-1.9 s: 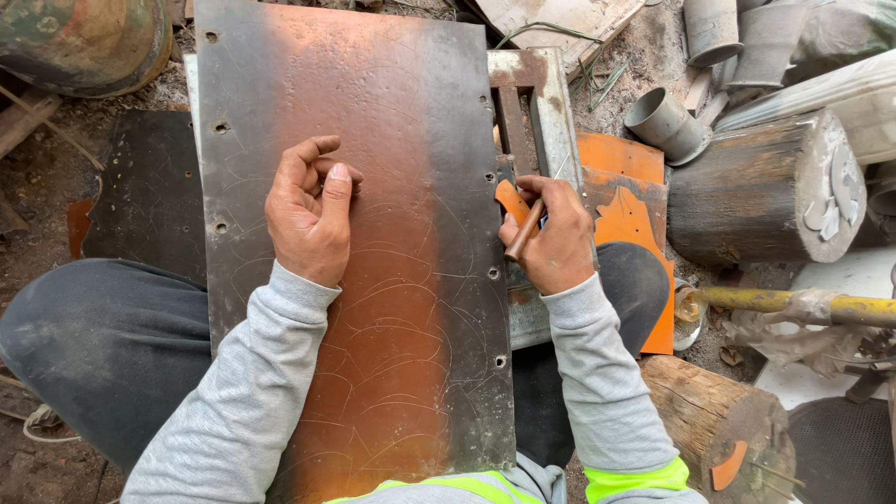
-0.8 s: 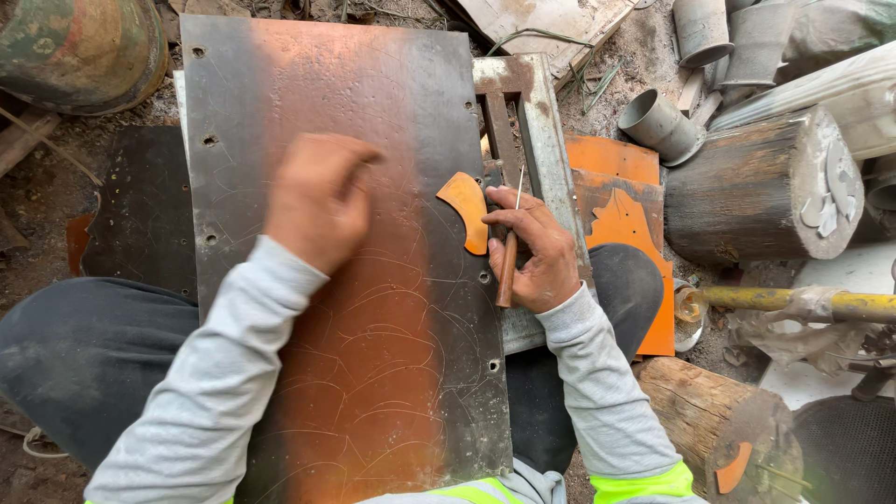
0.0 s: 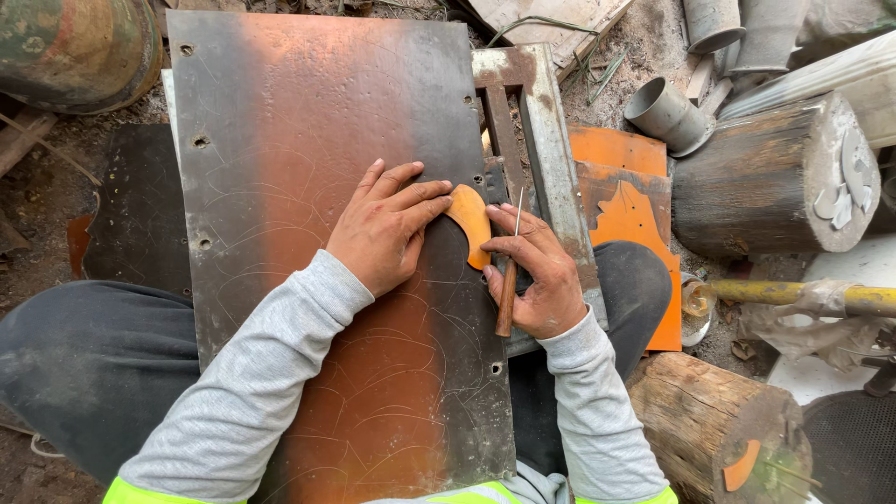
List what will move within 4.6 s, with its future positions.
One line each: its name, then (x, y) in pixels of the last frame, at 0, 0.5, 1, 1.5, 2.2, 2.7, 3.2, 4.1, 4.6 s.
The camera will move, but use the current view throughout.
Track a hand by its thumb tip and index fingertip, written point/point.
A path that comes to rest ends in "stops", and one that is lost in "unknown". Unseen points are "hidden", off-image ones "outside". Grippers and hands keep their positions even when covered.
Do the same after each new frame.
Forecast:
wooden-handled scribe: (510, 280) (510, 289) (517, 282) (514, 283) (513, 282) (512, 282) (511, 282) (501, 284) (590, 250)
left hand: (421, 225)/(448, 197) (420, 226)/(448, 199) (420, 224)/(448, 197) (419, 223)/(447, 199) (416, 222)/(445, 199) (416, 221)/(445, 198) (414, 220)/(443, 197) (416, 225)/(451, 189) (466, 269)/(462, 234)
right hand: (486, 272)/(487, 247) (489, 279)/(490, 258) (491, 275)/(490, 252) (488, 277)/(490, 254) (487, 277)/(488, 255) (485, 276)/(487, 254) (484, 276)/(487, 254) (490, 277)/(483, 249) (554, 232)/(535, 208)

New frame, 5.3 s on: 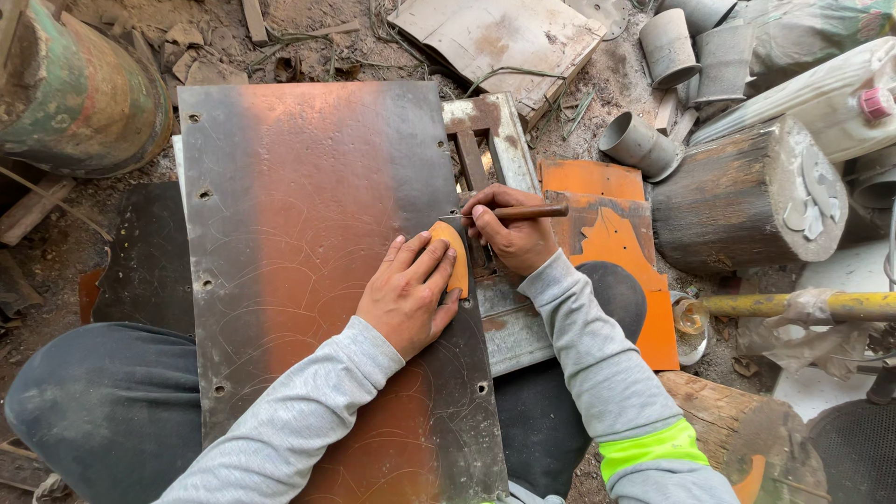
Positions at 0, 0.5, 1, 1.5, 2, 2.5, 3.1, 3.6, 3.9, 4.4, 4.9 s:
curved orange template: (452, 252) (453, 253) (455, 251) (454, 251) (454, 254) (455, 254) (455, 251) (454, 252) (452, 252) (447, 239) (443, 231)
wooden-handled scribe: (515, 213) (514, 209) (507, 239) (522, 304) (514, 353) (516, 369) (506, 356) (529, 339) (550, 317) (481, 299) (461, 299)
left hand: (456, 294)/(450, 250) (459, 299)/(449, 253) (460, 300)/(450, 251) (460, 296)/(451, 253) (460, 296)/(450, 253) (452, 280)/(452, 252) (454, 282)/(452, 254) (455, 283)/(452, 250) (452, 284)/(450, 248) (452, 294)/(421, 206) (442, 282)/(426, 214)
right hand: (477, 210)/(468, 213) (472, 210)/(463, 213) (473, 224)/(463, 224) (492, 274)/(483, 273) (489, 316)/(481, 312) (487, 329)/(479, 320) (476, 321)/(469, 313) (496, 311)/(486, 314) (506, 292)/(497, 293) (449, 273)/(443, 262) (435, 274)/(434, 263)

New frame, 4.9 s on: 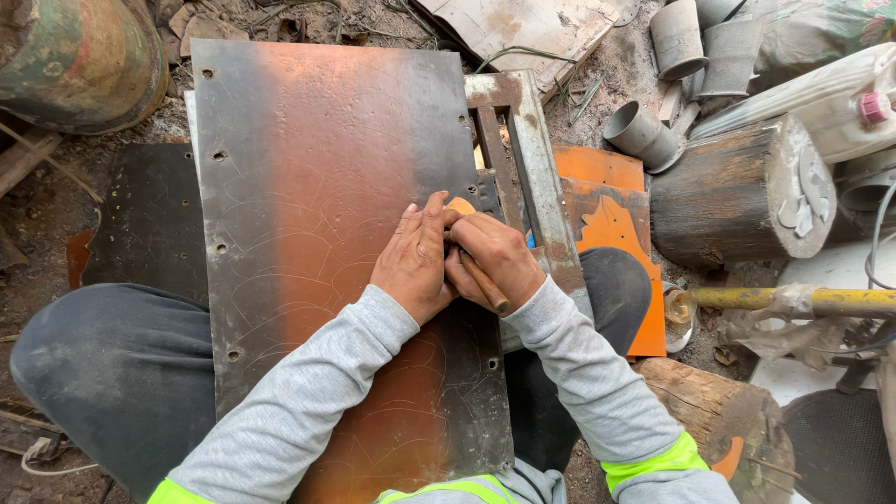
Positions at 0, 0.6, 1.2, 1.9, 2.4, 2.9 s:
curved orange template: (461, 210) (465, 221) (466, 229) (466, 226) (464, 223) (471, 224)
wooden-handled scribe: (479, 277) (489, 273) (568, 222) (479, 157) (618, 111) (487, 239)
left hand: (456, 261)/(446, 191) (460, 275)/(446, 197) (465, 274)/(461, 220) (467, 275)/(468, 244) (464, 276)/(465, 245) (333, 213)/(327, 176)
right hand: (453, 252)/(453, 240) (469, 259)/(478, 267) (509, 215)/(500, 210) (445, 183)/(455, 202) (557, 127)/(548, 140) (464, 233)/(495, 207)

